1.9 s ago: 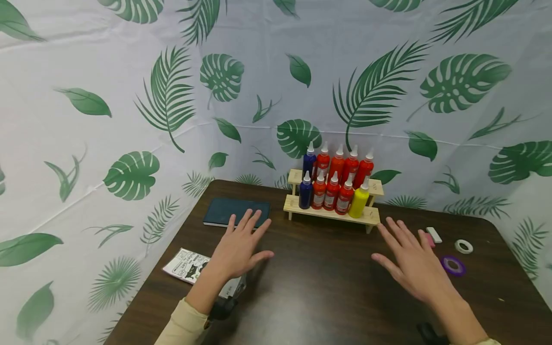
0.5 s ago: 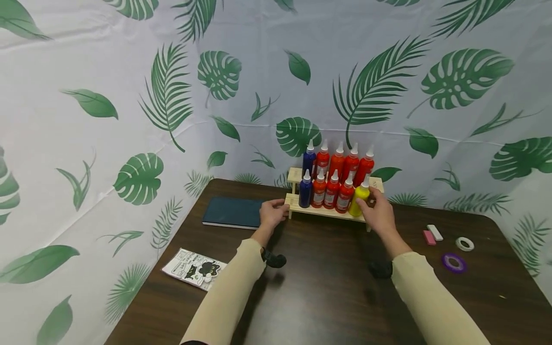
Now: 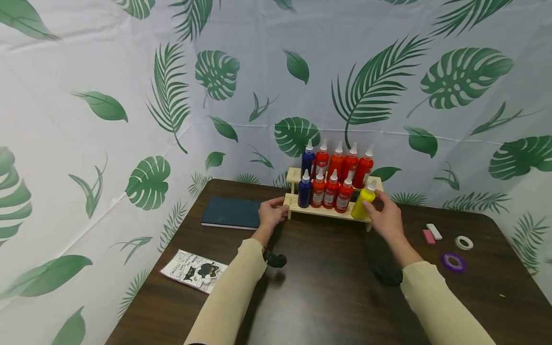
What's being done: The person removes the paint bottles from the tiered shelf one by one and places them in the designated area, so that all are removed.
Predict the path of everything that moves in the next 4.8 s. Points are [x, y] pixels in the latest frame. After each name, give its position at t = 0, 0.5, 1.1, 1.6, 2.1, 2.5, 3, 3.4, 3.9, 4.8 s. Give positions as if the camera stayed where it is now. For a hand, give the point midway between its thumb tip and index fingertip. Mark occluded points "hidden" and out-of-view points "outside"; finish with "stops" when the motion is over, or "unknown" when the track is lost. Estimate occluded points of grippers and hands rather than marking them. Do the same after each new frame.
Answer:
yellow paint bottle: [363, 201] [387, 227] [388, 239] [388, 240] [383, 235] stops
red paint bottle: [344, 195] [344, 195] [344, 195] [344, 195] [344, 195] [344, 195] [343, 195] [345, 197] [360, 217] [403, 255]
right hand: [373, 195] [396, 221] [397, 232] [401, 224] [374, 190] [352, 185] [349, 188] [352, 191] [367, 212] [413, 251]

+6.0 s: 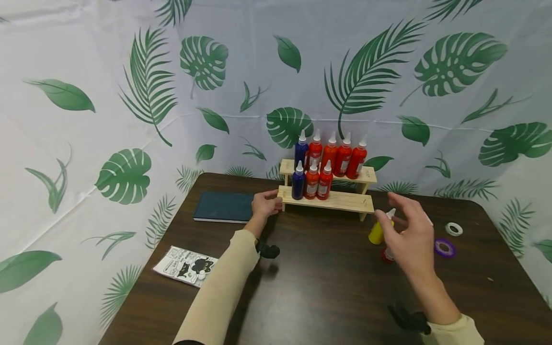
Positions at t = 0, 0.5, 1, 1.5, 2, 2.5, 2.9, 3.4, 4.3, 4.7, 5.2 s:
red paint bottle: [324, 182] [324, 182] [325, 182] [330, 193] [369, 245] [411, 266] stops
orange-red paint bottle: [311, 182] [311, 182] [311, 182] [311, 182] [311, 182] [311, 182] [311, 182] [311, 182] [311, 182] [312, 183] [320, 193]
right hand: [384, 203] [333, 177] [329, 176] [334, 187] [377, 239] [420, 261] [419, 260] [425, 245] [320, 178] [315, 176] [325, 187]

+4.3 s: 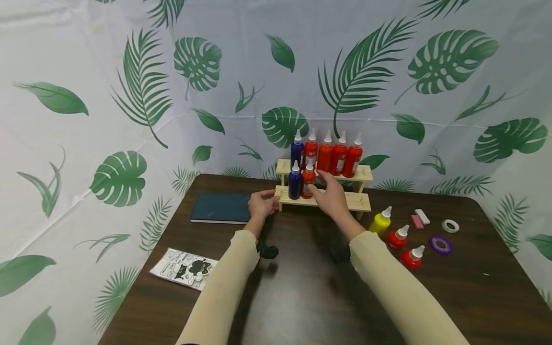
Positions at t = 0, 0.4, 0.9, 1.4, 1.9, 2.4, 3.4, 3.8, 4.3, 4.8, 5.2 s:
orange-red paint bottle: [308, 181] [308, 182] [317, 192] [350, 240] [411, 286] [424, 286] stops
blue paint bottle: [294, 182] [294, 182] [294, 182] [294, 182] [294, 182] [294, 182] [294, 182] [294, 182] [293, 184] [327, 212] [356, 232]
right hand: [316, 177] [311, 175] [321, 186] [356, 235] [418, 281] [434, 280] [341, 209] [301, 180] [294, 178] [332, 203] [362, 224]

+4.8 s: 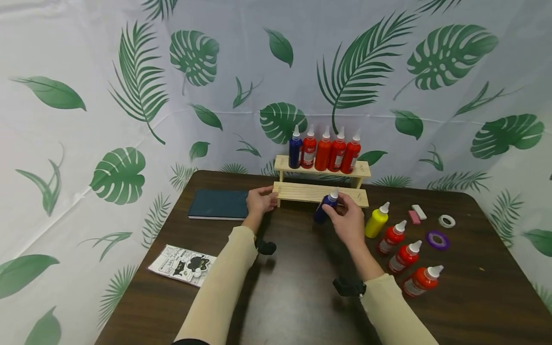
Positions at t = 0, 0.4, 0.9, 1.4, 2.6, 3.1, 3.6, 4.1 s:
blue paint bottle: [325, 208] [355, 228] [362, 224] [357, 228] stops
red paint bottle: [351, 154] [351, 154] [351, 154] [351, 154] [351, 155] [350, 160] [356, 207] [367, 242]
right hand: [331, 199] [360, 220] [366, 218] [368, 212] [357, 146] [357, 153] [365, 204] [374, 237]

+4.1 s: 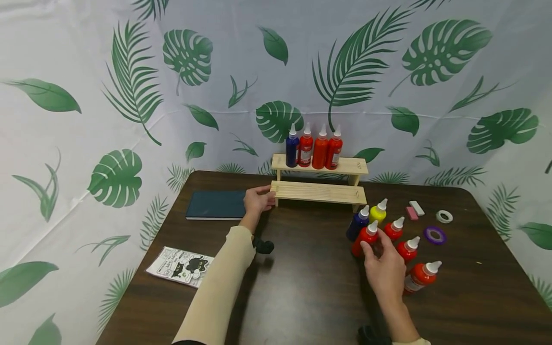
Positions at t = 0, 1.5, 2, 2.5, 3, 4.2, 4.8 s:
red paint bottle: [334, 150] [334, 150] [334, 150] [334, 153] [333, 181] [376, 252] [376, 252]
right hand: [372, 235] [349, 156] [342, 144] [339, 146] [337, 175] [382, 249] [385, 245]

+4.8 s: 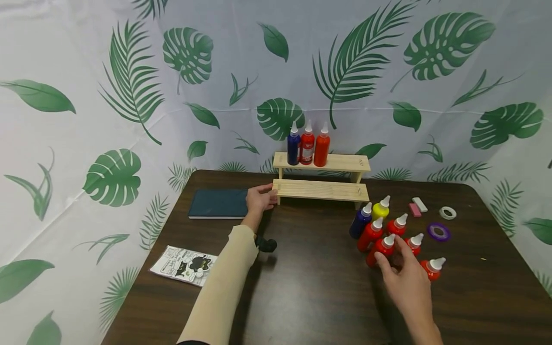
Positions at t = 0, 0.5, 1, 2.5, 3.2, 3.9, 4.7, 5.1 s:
orange-red paint bottle: [322, 148] [322, 148] [322, 148] [349, 218] [396, 262] [398, 260] [408, 255] hidden
right hand: [389, 243] [364, 187] [330, 142] [356, 213] [405, 258] [410, 253] [333, 168] [316, 139]

